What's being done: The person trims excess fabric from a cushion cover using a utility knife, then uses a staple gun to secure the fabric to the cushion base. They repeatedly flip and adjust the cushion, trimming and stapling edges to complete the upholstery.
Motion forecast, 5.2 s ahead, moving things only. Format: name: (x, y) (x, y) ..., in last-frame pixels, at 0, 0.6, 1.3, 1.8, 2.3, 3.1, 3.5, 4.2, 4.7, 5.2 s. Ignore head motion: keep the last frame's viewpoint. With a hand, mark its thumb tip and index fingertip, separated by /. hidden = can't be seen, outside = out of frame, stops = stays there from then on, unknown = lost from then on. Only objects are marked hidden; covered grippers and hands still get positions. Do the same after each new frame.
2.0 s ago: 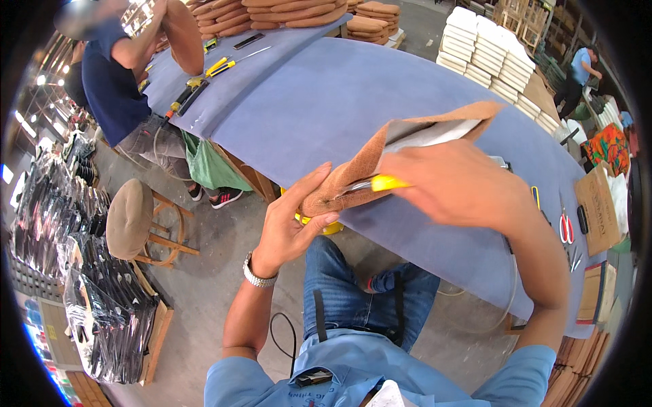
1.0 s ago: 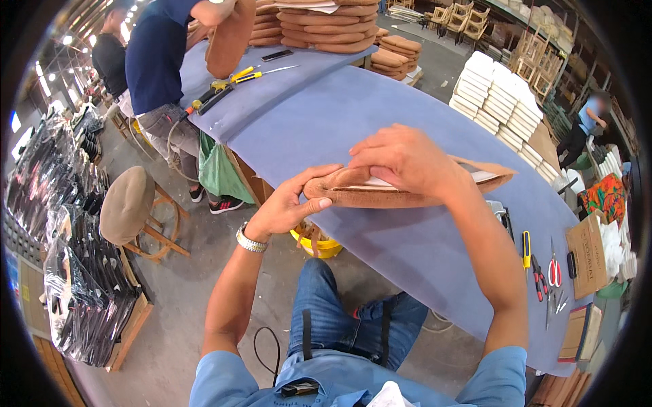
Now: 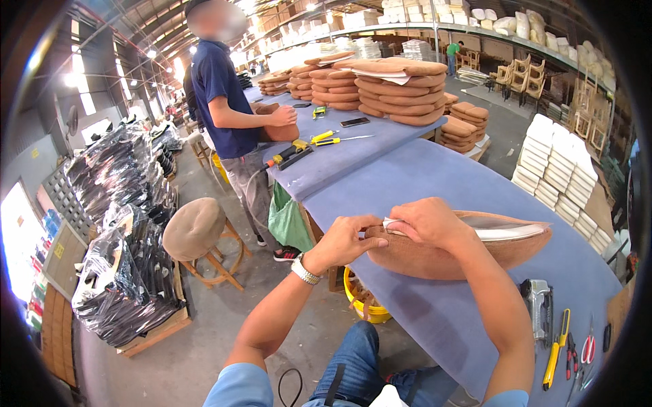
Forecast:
brown upholstered cushion: (456, 246) (454, 259) (464, 265) (467, 270) (456, 289) (454, 277) (445, 293) (469, 294) (463, 292) (443, 295)
left hand: (385, 243)/(382, 227) (371, 271)/(373, 246) (381, 242)/(381, 232) (375, 227)/(371, 224) (358, 257)/(354, 250) (364, 244)/(367, 232) (367, 261)/(366, 247) (364, 251)/(363, 242) (364, 252)/(366, 247) (358, 259)/(362, 249)
right hand: (389, 228)/(396, 223) (380, 249)/(385, 243) (391, 241)/(398, 229) (398, 234)/(401, 227) (377, 256)/(379, 251) (376, 242)/(377, 239) (375, 257)/(371, 250) (373, 250)/(379, 248) (374, 252)/(381, 250) (366, 262)/(367, 254)

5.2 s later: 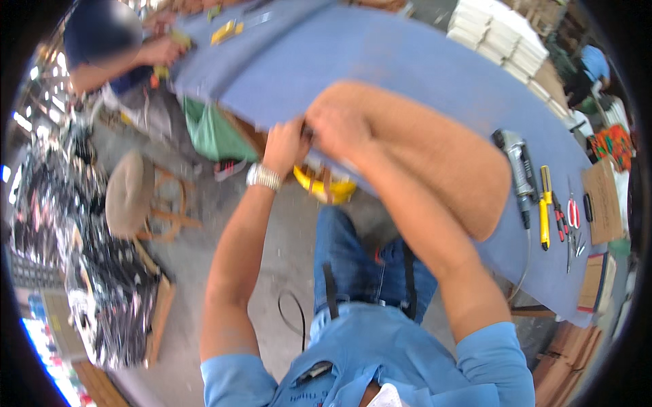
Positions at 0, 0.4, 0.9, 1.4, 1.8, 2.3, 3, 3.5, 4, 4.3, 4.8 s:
brown upholstered cushion: (418, 153) (398, 158) (412, 162) (424, 169) (415, 183) (464, 160) (440, 155) (456, 155) (461, 165) (479, 173) (454, 79)
left hand: (308, 132)/(310, 120) (298, 178)/(308, 170) (374, 131)/(369, 111) (375, 175)/(357, 149) (400, 151)/(395, 119) (458, 124)/(465, 109) (460, 129)/(461, 91) (473, 118)/(467, 86) (446, 197)/(445, 168) (452, 273)/(467, 236) (380, 154)/(429, 116)
right hand: (318, 133)/(317, 124) (426, 160)/(416, 143) (474, 141)/(462, 145) (529, 153)/(472, 127) (522, 259)/(494, 156) (493, 152)/(505, 117) (479, 74)/(466, 66) (503, 85)/(494, 71) (470, 123)/(460, 110) (465, 129)/(455, 120) (482, 91)/(470, 87)

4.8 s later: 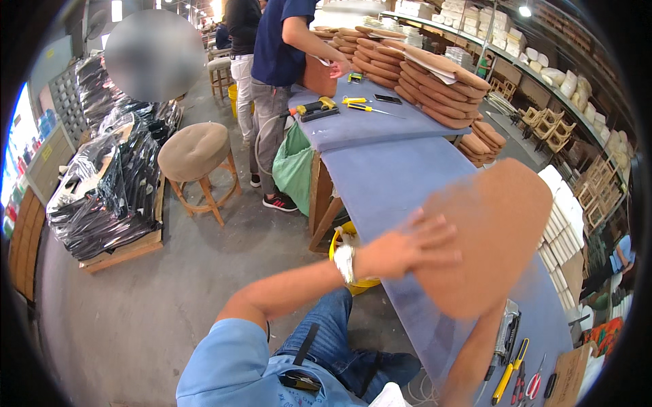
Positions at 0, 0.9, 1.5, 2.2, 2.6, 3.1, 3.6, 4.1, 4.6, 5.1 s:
brown upholstered cushion: (484, 239) (424, 218) (424, 212) (424, 219) (422, 221) (433, 236) (393, 221) (380, 319) (170, 367) outside
left hand: (405, 267)/(453, 255) (451, 223)/(447, 204) (451, 221)/(449, 202) (441, 232)/(441, 213) (422, 263)/(423, 247) (375, 198)/(370, 202) (360, 233)/(352, 257) (335, 289)/(322, 321) (175, 351)/(192, 350) outside
right hand: (501, 257)/(493, 251) (476, 269)/(472, 265) (473, 268)/(470, 265) (464, 289)/(461, 284) (448, 285)/(446, 287) (432, 248)/(431, 254) (381, 207)/(403, 226) (220, 276)/(242, 341) (130, 337)/(136, 348) outside

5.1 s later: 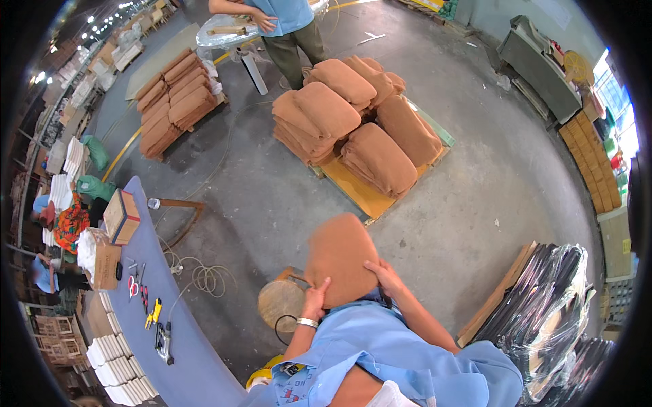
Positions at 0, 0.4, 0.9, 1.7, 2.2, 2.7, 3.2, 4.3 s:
brown upholstered cushion: (341, 259) (269, 234) (248, 218) (260, 107) (298, 110) (303, 119) (310, 121) hidden
brown upholstered cushion: (327, 109) (327, 109) (325, 111) (305, 98) hidden hidden hidden hidden
left hand: (327, 279)/(326, 280) (261, 249)/(263, 257) (233, 229)/(239, 237) (255, 110)/(253, 118) (299, 120)/(297, 125) (278, 107)/(276, 119) (284, 123)/(281, 130) (322, 252)/(327, 252)
right hand: (365, 263)/(364, 261) (350, 182)/(350, 189) (346, 132)/(351, 138) (315, 114)/(317, 123) (334, 114)/(345, 120) (322, 125)/(332, 132) (325, 141)/(338, 146) (245, 256)/(247, 256)

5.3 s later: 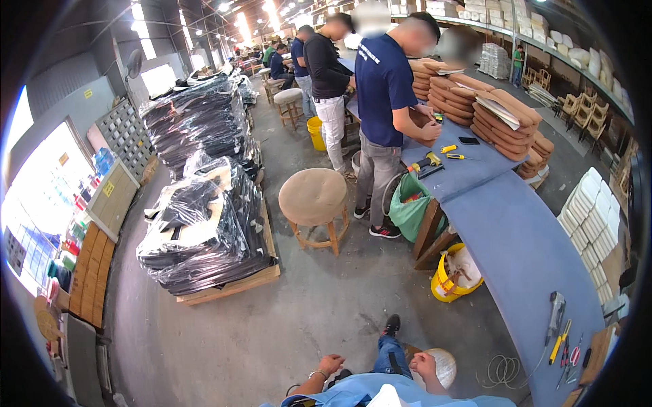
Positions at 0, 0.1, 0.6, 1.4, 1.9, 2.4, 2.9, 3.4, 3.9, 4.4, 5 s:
brown cushion with loose white lining: (501, 108) (501, 108) (501, 108) (501, 108) (501, 108) (507, 114) (527, 97) (552, 185) (550, 183) (545, 196) (528, 202)
left hand: (345, 362)/(343, 363) (377, 335)/(377, 333) (471, 317)/(466, 330) (481, 215)/(480, 205) (487, 227)/(485, 218) (486, 232)/(484, 223) (488, 227)/(487, 217) (490, 227)/(488, 217) (567, 179)/(568, 162) (558, 180)/(545, 174) (538, 184)/(528, 172)
right hand: (415, 357)/(413, 356) (432, 344)/(429, 343) (519, 290)/(518, 288) (515, 281)/(525, 285) (523, 284)/(532, 288) (534, 140)/(533, 124) (546, 102)/(549, 99) (577, 191)/(582, 200) (562, 185)/(564, 190) (564, 164)/(559, 169) (550, 186)/(541, 191)

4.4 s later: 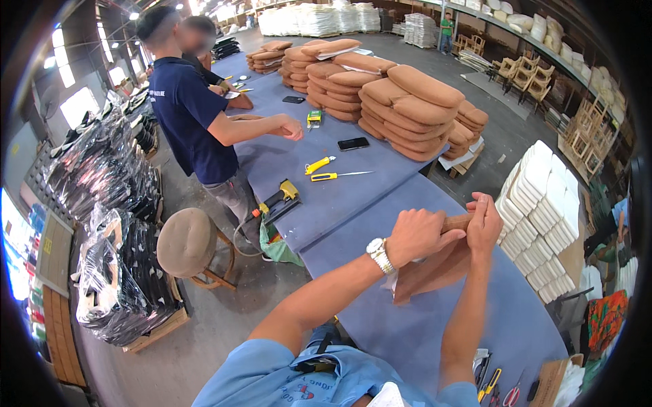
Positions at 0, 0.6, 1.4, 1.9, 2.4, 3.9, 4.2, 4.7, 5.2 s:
brown cushion with loose white lining: (436, 259) (418, 247) (339, 297) (362, 291) (397, 244) (371, 219) (377, 202) (383, 245) (403, 276)
left hand: (463, 237)/(439, 221) (419, 246)/(401, 223) (310, 310)/(291, 283) (304, 326)/(294, 299) (393, 226)/(386, 205) (362, 177)/(375, 171) (370, 170)/(388, 158) (388, 257)/(414, 222) (409, 278)/(405, 259)
right hand: (483, 196)/(474, 199) (459, 219)/(444, 224) (407, 267)/(399, 264) (442, 246)/(425, 248) (399, 197)/(401, 208) (365, 228)/(392, 202) (373, 201)/(408, 184) (403, 269)/(411, 247) (426, 267)/(410, 258)

